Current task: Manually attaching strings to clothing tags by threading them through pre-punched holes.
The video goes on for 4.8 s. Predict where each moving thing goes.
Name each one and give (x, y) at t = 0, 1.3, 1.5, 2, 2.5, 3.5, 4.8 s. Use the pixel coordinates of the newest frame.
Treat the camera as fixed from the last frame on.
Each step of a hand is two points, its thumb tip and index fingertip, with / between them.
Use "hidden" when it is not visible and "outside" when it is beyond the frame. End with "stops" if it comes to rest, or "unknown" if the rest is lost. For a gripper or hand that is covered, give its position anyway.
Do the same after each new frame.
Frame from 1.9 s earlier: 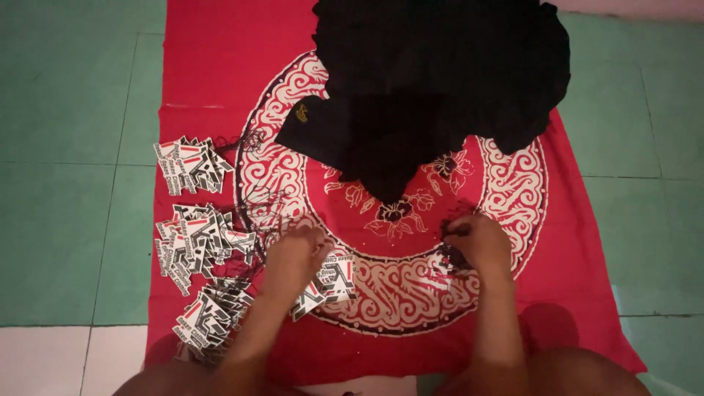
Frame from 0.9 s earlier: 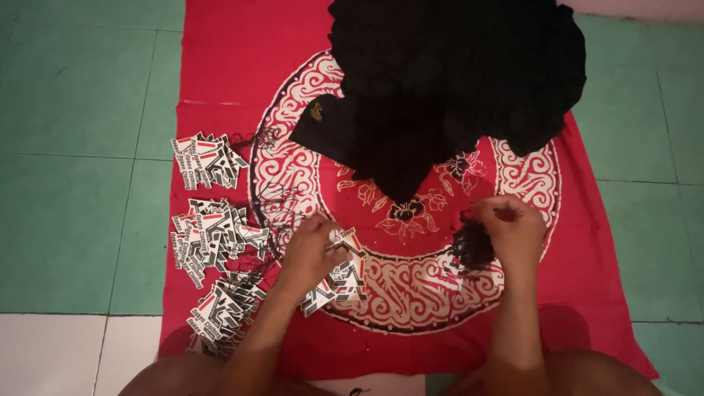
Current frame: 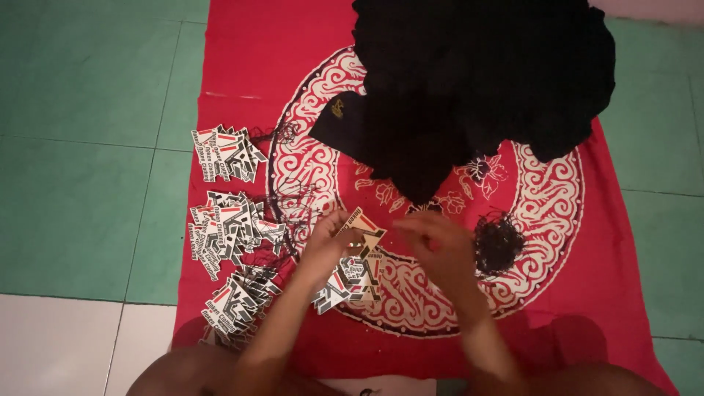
printed die-cut clothing tag: (362, 231) (353, 228) (355, 228) (356, 231) (354, 222) (351, 223) (344, 227)
thin black tag string: (396, 229) (372, 232) (373, 232) (369, 233) (383, 223) (372, 220) (406, 214)
left hand: (361, 233)/(360, 225) (362, 225)/(359, 225) (362, 227)/(359, 230) (366, 230)/(364, 236) (360, 224)/(355, 222) (360, 234)/(360, 214) (363, 230)/(360, 205)
right hand: (403, 231)/(395, 225) (371, 241)/(370, 235) (371, 241)/(371, 234) (371, 241)/(368, 235) (382, 227)/(385, 223) (373, 234)/(373, 216) (452, 197)/(449, 215)

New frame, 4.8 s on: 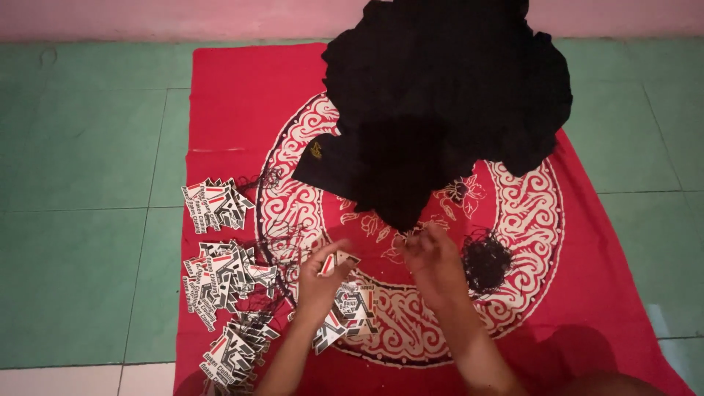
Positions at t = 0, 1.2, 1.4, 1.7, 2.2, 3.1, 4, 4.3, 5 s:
printed die-cut clothing tag: (330, 262) (346, 263) (345, 263) (352, 269) (353, 269) (349, 272) (349, 267) (347, 265) (328, 259)
thin black tag string: (387, 243) (367, 260) (365, 263) (367, 264) (373, 262) (372, 272) (372, 268) (372, 266) (373, 257)
left hand: (349, 262)/(344, 238) (356, 266)/(351, 249) (356, 265)/(354, 249) (366, 271)/(367, 259) (360, 276)/(367, 267) (356, 280)/(356, 272) (350, 274)/(354, 266) (350, 273)/(354, 266) (337, 261)/(338, 258)
right hand: (429, 222)/(427, 239) (368, 262)/(368, 257) (364, 266)/(369, 264) (361, 269)/(369, 267) (364, 277)/(365, 257) (365, 284)/(369, 274) (366, 276)/(369, 271) (370, 274)/(372, 275) (390, 259)/(391, 257)

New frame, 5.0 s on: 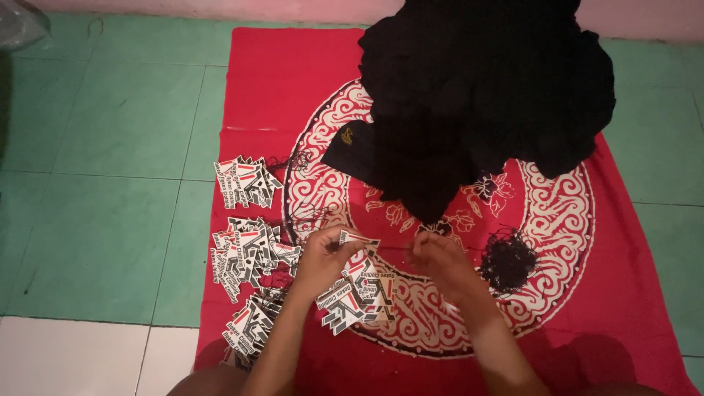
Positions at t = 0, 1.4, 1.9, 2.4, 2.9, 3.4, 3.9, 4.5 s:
printed die-cut clothing tag: (356, 242) (357, 241) (328, 228) (273, 253) (307, 298) (386, 350) (385, 364) (373, 329)
thin black tag string: (398, 245) (395, 242) (358, 226) (308, 246) hidden hidden hidden hidden
left hand: (364, 245)/(366, 243) (370, 243)/(371, 241) (328, 234)/(325, 223) (271, 245)/(267, 236) (307, 283)/(309, 269) (381, 322)/(380, 317) (379, 337)/(379, 333) (368, 318)/(364, 291)
right hand: (415, 248)/(416, 247) (407, 237)/(406, 237) (420, 242)/(419, 242) (374, 270)/(375, 258) (379, 303)/(382, 275) (400, 332)/(395, 317) (399, 335)/(397, 337) (386, 327)/(386, 315)

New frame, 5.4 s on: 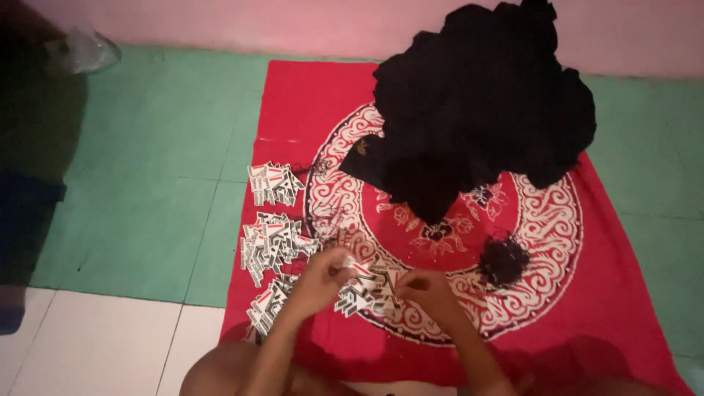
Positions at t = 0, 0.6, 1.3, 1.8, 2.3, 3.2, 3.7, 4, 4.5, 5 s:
printed die-cut clothing tag: (356, 270) (326, 241) (268, 229) stops
printed die-cut clothing tag: hidden hidden hidden hidden hidden (381, 283) (382, 302) (384, 308) (385, 301) (385, 302)
thin black tag string: hidden hidden hidden hidden (513, 269) (443, 276) (410, 307) (405, 304) stops
left hand: (356, 272)/(355, 263) (317, 241)/(313, 229) (277, 251)/(254, 228) (370, 308)/(361, 281) (377, 317)/(367, 278) (392, 286)/(388, 281) (382, 303)/(383, 299) (394, 306)/(393, 305) (401, 310)/(400, 306) (403, 310)/(397, 305)
right hand: (393, 290)/(396, 284) (408, 269)/(410, 262) (501, 287)/(498, 274) (487, 281)/(481, 276) (514, 275)/(515, 272) (437, 275)/(442, 271) (411, 311)/(405, 302) (406, 303)/(405, 296) stops

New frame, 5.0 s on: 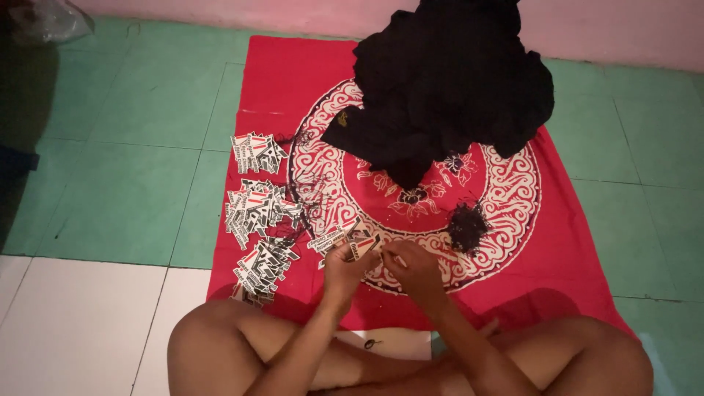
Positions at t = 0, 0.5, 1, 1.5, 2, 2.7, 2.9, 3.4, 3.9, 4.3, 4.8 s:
printed die-cut clothing tag: (364, 247) (365, 248) (367, 252) (358, 242) (359, 241) (369, 246) (368, 246) (350, 243) (364, 240) (368, 241) (372, 243)
thin black tag string: (383, 249) (383, 249) (379, 252) (388, 234) (385, 238) (382, 241) (380, 242) (397, 231) (397, 231) (385, 242) (387, 243)
left hand: (380, 254)/(376, 251) (380, 256)/(372, 245) (381, 258)/(373, 251) (370, 247)/(368, 236) (368, 246)/(364, 232) (380, 249)/(385, 242) (383, 247)/(383, 244) (365, 237)/(368, 236) (371, 245)/(357, 211) (381, 248)/(373, 234) (382, 255)/(378, 250)
right hand: (383, 251)/(385, 247) (382, 253)/(382, 250) (385, 256)/(381, 253) (393, 238)/(395, 231) (391, 241)/(390, 234) (384, 249)/(385, 231) (380, 251)/(382, 236) (434, 216)/(430, 225) (408, 231)/(405, 218) (387, 242)/(387, 239) (386, 247)/(388, 243)

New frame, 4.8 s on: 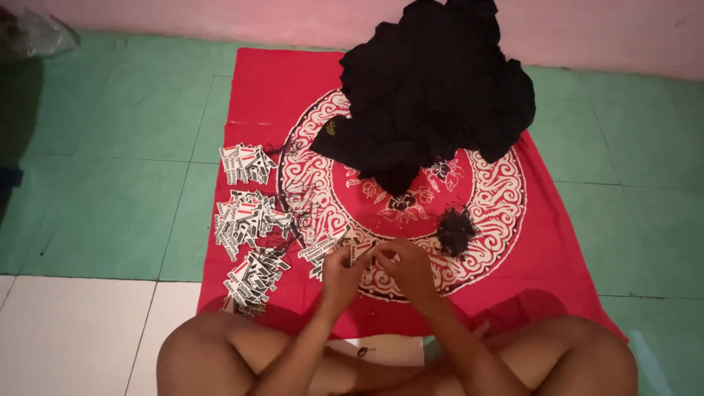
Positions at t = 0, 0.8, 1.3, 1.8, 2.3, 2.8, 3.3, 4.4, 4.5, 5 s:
printed die-cut clothing tag: (361, 251) (363, 258) (326, 241) (307, 225) (243, 212) (249, 213) stops
thin black tag string: (376, 251) (384, 260) (374, 239) (336, 225) hidden hidden hidden hidden hidden hidden
left hand: (372, 262)/(368, 258) (373, 270)/(366, 271) (329, 243)/(329, 241) (317, 229)/(313, 219) (256, 219)/(233, 207) (299, 221)/(272, 200) (361, 271)/(366, 246) (363, 239)/(363, 231) (370, 242)/(368, 233) (374, 248)/(370, 243)
right hand: (375, 254)/(377, 250) (381, 266)/(385, 263) (405, 236)/(405, 234) (392, 246)/(398, 236) (454, 232)/(458, 223) (440, 249)/(437, 242) (438, 239)/(436, 234) (381, 236)/(381, 225) (383, 237)/(383, 230) (383, 239)/(382, 237)

